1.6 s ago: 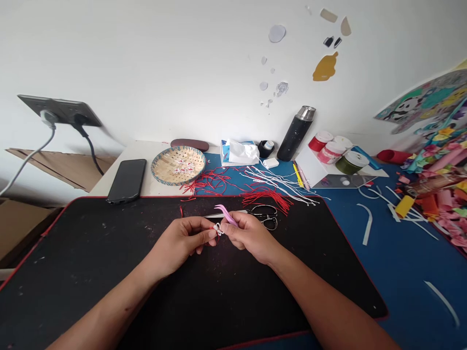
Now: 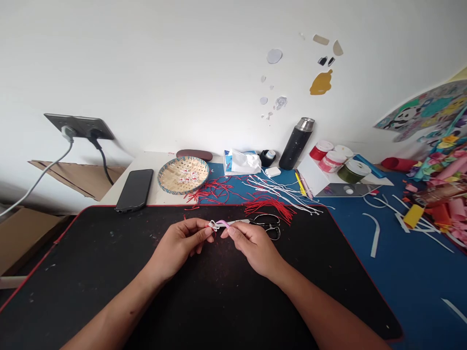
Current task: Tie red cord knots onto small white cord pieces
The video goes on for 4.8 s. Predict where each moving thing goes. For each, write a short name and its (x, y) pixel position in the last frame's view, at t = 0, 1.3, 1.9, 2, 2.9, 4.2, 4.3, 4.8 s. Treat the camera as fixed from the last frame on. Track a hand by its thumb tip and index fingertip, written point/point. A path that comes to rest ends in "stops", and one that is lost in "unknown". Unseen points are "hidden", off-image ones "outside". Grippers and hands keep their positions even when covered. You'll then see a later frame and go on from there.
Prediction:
pink curved tweezers: (228, 227) (226, 231) (226, 232) (226, 233) (224, 238) (235, 228) stops
small looped white cord piece with red cord tie: (214, 226) (214, 228) (214, 228) (214, 229) (211, 234) (212, 227) (217, 230) (219, 238)
left hand: (217, 228)/(215, 233) (217, 229)/(214, 235) (218, 230)/(216, 235) (218, 230)/(216, 236) (213, 231)/(213, 245) (217, 227)/(211, 238) (219, 229)/(214, 242) (223, 238)/(215, 252)
right hand: (228, 226)/(221, 238) (225, 231)/(220, 243) (223, 232)/(222, 249) (223, 232)/(222, 250) (221, 236)/(221, 253) (224, 232)/(223, 234) (223, 237)/(222, 234) (221, 240)/(218, 231)

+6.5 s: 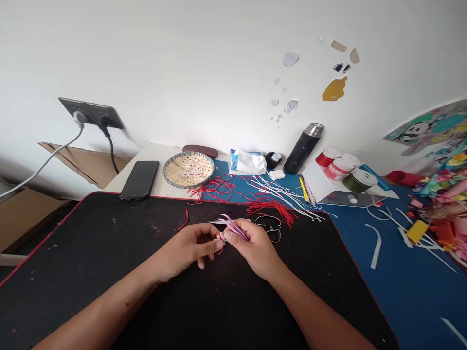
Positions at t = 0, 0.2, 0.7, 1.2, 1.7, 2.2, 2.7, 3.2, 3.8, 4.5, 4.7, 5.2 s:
left hand: (230, 243)/(223, 247) (226, 231)/(219, 237) (224, 235)/(216, 245) (224, 242)/(212, 251) (223, 240)/(218, 242) (223, 243)/(219, 241) (224, 242)/(222, 238) (223, 241)/(227, 222) (221, 240)/(224, 229) (223, 239)/(225, 234) (223, 240)/(226, 233) (227, 239)/(224, 236)
right hand: (225, 232)/(225, 235) (224, 232)/(224, 234) (223, 234)/(223, 236) (221, 238)/(224, 245) (221, 236)/(224, 240) (223, 233)/(225, 238) (223, 233)/(222, 237) (223, 233)/(225, 239) (230, 224)/(230, 232) (224, 233)/(224, 236) (226, 229)/(224, 236) (226, 230)/(228, 238)

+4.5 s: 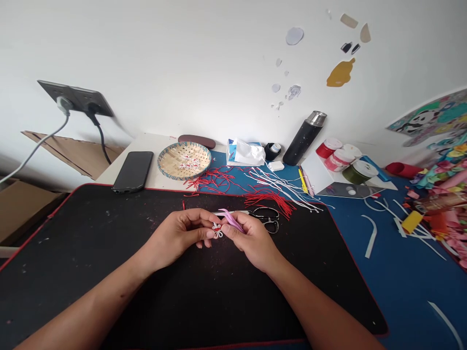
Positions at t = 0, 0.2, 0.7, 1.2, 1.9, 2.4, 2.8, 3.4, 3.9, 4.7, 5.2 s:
pink curved tweezers: (233, 221) (233, 219) (233, 218) (236, 217) (232, 228) (227, 231) (225, 236) (226, 232) (229, 226) stops
left hand: (220, 231)/(222, 226) (219, 232)/(223, 224) (224, 231)/(221, 227) (221, 225)/(215, 235) (222, 231)/(218, 239) (223, 235)/(218, 242) (221, 238)/(218, 242) (223, 236)/(218, 240) (224, 226)/(218, 223) (212, 226)/(219, 229) (213, 229)/(218, 232)
right hand: (221, 224)/(221, 228) (223, 221)/(221, 227) (223, 222)/(225, 229) (224, 222)/(223, 223) (223, 229)/(222, 230) (222, 233)/(221, 233) (223, 237)/(222, 238) (222, 235)/(222, 235) (217, 228)/(220, 233) (217, 232)/(223, 239) (216, 233)/(224, 241)

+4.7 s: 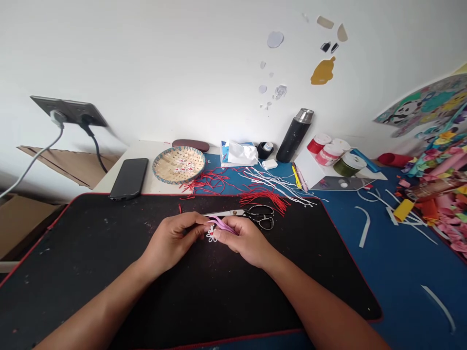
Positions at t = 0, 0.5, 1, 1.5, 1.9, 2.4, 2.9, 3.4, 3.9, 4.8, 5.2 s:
pink curved tweezers: (222, 226) (221, 225) (223, 222) (226, 222) (218, 230) (220, 244) stops
small looped white cord piece with red cord tie: (212, 233) (212, 235) (213, 229) (197, 208) (196, 208) (209, 226) (212, 233) (212, 235) (212, 236) (214, 236) (213, 231)
left hand: (207, 226)/(214, 229) (208, 229)/(214, 232) (211, 222)/(213, 228) (201, 206)/(199, 210) (200, 206)/(198, 210) (214, 222)/(210, 228) (217, 230)/(213, 237) (218, 233)/(213, 239) (218, 232)/(212, 240) (220, 232)/(214, 238) (218, 228)/(216, 222)
right hand: (212, 232)/(218, 238) (211, 233)/(220, 240) (214, 228)/(220, 235) (216, 225)/(214, 226) (210, 235)/(206, 225) (226, 215)/(222, 218) (219, 227)/(215, 232) (220, 229)/(218, 238) (221, 229)/(219, 239) (220, 228)/(218, 236) (221, 228)/(218, 234)

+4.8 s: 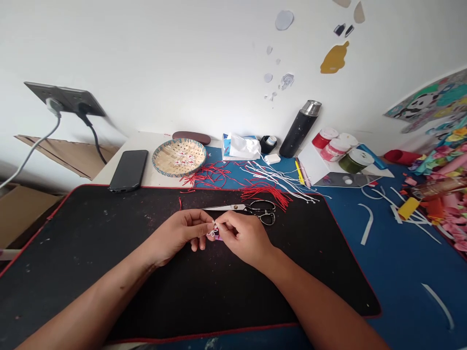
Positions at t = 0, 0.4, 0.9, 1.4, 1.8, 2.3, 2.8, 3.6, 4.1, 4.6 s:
small looped white cord piece with red cord tie: (215, 230) (213, 225) (212, 224) (212, 223) (211, 224) (212, 227) (212, 227) (214, 225) (211, 214) (213, 218)
left hand: (220, 226)/(214, 232) (219, 223)/(216, 216) (219, 221)/(217, 218) (218, 219)/(212, 216) (217, 219)/(212, 216) (218, 222)/(215, 219) (218, 224)/(215, 220) (221, 221)/(216, 223) (211, 212)/(207, 213) (216, 216)/(213, 218)
right hand: (221, 223)/(219, 230) (222, 223)/(219, 228) (221, 219)/(216, 224) (221, 221)/(215, 224) (221, 220)/(215, 224) (221, 222)/(217, 225) (221, 223)/(217, 229) (216, 223)/(216, 226) (221, 213)/(221, 217) (216, 219)/(216, 225)

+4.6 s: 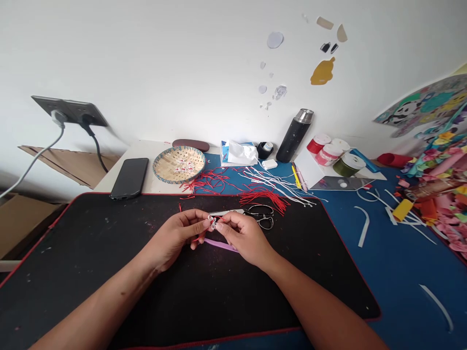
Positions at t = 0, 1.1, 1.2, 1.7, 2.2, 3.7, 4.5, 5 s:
left hand: (216, 221)/(212, 223) (216, 225)/(212, 233) (216, 227)/(212, 233) (218, 227)/(212, 233) (215, 224)/(208, 234) (209, 215)/(206, 223) (214, 219)/(212, 227) (210, 226)/(218, 227)
right hand: (215, 224)/(216, 230) (214, 229)/(214, 237) (213, 229)/(214, 237) (214, 225)/(219, 236) (218, 221)/(217, 231) (223, 215)/(220, 226) (216, 224)/(220, 230) (212, 233)/(218, 240)

